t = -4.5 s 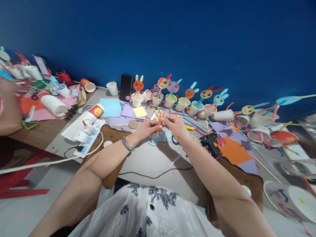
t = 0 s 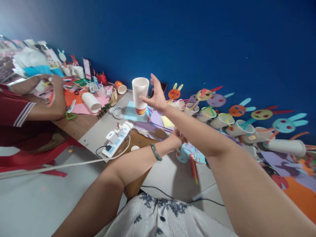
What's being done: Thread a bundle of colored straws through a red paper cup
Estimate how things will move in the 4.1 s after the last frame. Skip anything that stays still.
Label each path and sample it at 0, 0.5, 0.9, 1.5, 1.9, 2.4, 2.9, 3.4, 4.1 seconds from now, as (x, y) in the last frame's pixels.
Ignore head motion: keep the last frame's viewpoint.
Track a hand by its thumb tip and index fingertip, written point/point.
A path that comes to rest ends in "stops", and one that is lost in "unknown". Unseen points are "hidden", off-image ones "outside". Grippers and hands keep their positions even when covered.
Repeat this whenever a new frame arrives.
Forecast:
red paper cup: hidden hidden (140, 82) (171, 86) (204, 133) (201, 145) (194, 138) (191, 132) (189, 132)
dark purple craft scissors: (222, 172) (222, 172) (222, 172) (222, 172) (222, 172) hidden hidden hidden (215, 169)
left hand: (193, 137)/(191, 133) (190, 136)/(190, 134) (190, 136)/(190, 134) (188, 126)/(190, 132) (185, 122)/(198, 124) (211, 162)/(204, 141) (198, 133)/(197, 135) (193, 126)/(194, 128) (190, 122)/(192, 126)
right hand: (138, 97)/(145, 76) (141, 89)/(146, 89) (144, 83)/(146, 84) (184, 82)/(184, 84) (214, 147)/(207, 148) (229, 163)/(233, 150) (210, 158)/(213, 155) (225, 171)/(225, 170) (223, 176)/(221, 172)

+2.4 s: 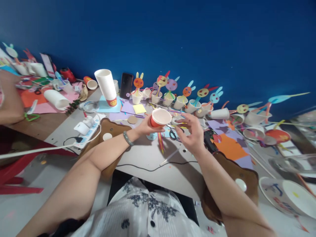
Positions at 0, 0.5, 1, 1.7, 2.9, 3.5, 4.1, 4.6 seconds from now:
red paper cup: (160, 119) (156, 115) (153, 111) (153, 112) (158, 114) (167, 126) (165, 121) (158, 115)
dark purple craft scissors: hidden hidden hidden (177, 139) (174, 133) (184, 131) (188, 128) (166, 136)
left hand: (166, 130)/(163, 116) (156, 109)/(159, 113) (152, 105)/(155, 108) (150, 102)/(155, 107) (163, 121)/(156, 109) (165, 132)/(165, 120) (167, 131)/(162, 117) (161, 115)/(160, 115)
right hand: (178, 127)/(179, 116) (174, 132)/(176, 130) (184, 139)/(185, 138) (184, 144)/(182, 141) (167, 135)/(173, 140) (168, 131)/(180, 137) (180, 125)/(174, 135) (168, 134)/(166, 142)

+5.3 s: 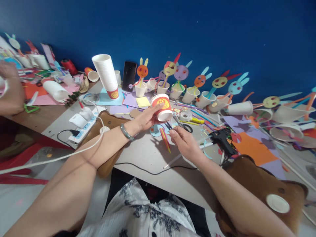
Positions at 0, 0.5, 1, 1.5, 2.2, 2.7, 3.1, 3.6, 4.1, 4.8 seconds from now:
left hand: (165, 103)/(166, 107) (167, 106)/(168, 111) (168, 105)/(168, 110) (171, 107)/(168, 112) (172, 108)/(168, 112) (174, 110)/(168, 111) (174, 111)/(168, 111) (163, 99)/(165, 104) (168, 104)/(170, 110) (173, 109)/(171, 110)

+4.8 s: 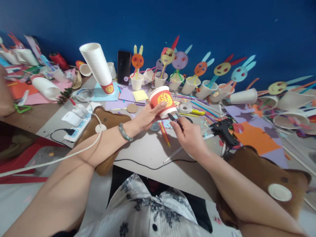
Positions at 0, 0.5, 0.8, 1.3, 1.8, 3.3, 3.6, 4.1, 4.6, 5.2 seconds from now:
red paper cup: (162, 102) (160, 100) (162, 101) (162, 100) (162, 100) (164, 102) (166, 100) (162, 96) (164, 98) (165, 98)
left hand: (171, 101)/(170, 102) (164, 93)/(167, 100) (165, 96)/(169, 101) (170, 97)/(169, 100) (170, 99)/(170, 100) (170, 102)/(169, 105) (173, 107)/(172, 104) (169, 99)/(169, 101) (168, 98)/(171, 105) (172, 103)/(174, 102)
right hand: (170, 121)/(175, 128) (171, 118)/(178, 131) (170, 118)/(177, 131) (171, 115)/(175, 129) (172, 116)/(176, 129) (171, 119)/(175, 129) (172, 116)/(177, 128) (170, 119)/(177, 130) (173, 116)/(175, 129) (173, 115)/(175, 129)

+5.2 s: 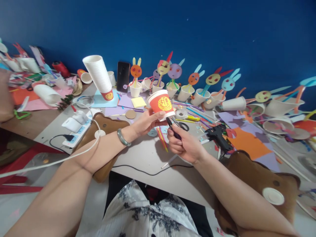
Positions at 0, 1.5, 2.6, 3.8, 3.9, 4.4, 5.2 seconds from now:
red paper cup: (161, 105) (163, 107) (162, 105) (162, 106) (162, 106) (155, 101) (168, 112)
dark purple craft scissors: (172, 128) (173, 129) (173, 127) (175, 123) (176, 125) (192, 112) (197, 117)
left hand: (167, 111)/(170, 109) (169, 113)/(167, 113) (165, 108)/(169, 113) (168, 112)/(168, 112) (167, 112)/(169, 112) (166, 113)/(156, 97) (171, 125)/(165, 106)
right hand: (170, 121)/(172, 135) (170, 122)/(172, 134) (170, 121)/(173, 133) (171, 125)/(177, 133) (172, 126)/(175, 131) (186, 115)/(191, 124) (186, 120)/(191, 124)

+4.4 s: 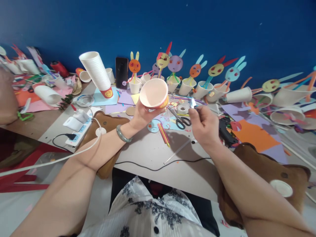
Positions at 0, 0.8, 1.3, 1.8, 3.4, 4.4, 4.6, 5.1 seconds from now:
red paper cup: (155, 96) (169, 107) (170, 106) (172, 109) (173, 112) (164, 109) stops
dark purple craft scissors: (193, 105) (199, 110) (195, 113) (200, 107) (193, 111) (176, 117) stops
left hand: (166, 108)/(155, 92) (172, 119)/(165, 101) (173, 121)/(171, 106) (169, 121)/(166, 103) (175, 125)/(172, 110) (171, 117)/(167, 106) (172, 118)/(167, 107) (173, 120)/(166, 107)
right hand: (188, 108)/(193, 117) (188, 113)/(192, 118) (179, 115)/(190, 119) (188, 109)/(190, 106) (181, 113)/(179, 115) (176, 118)/(178, 126) stops

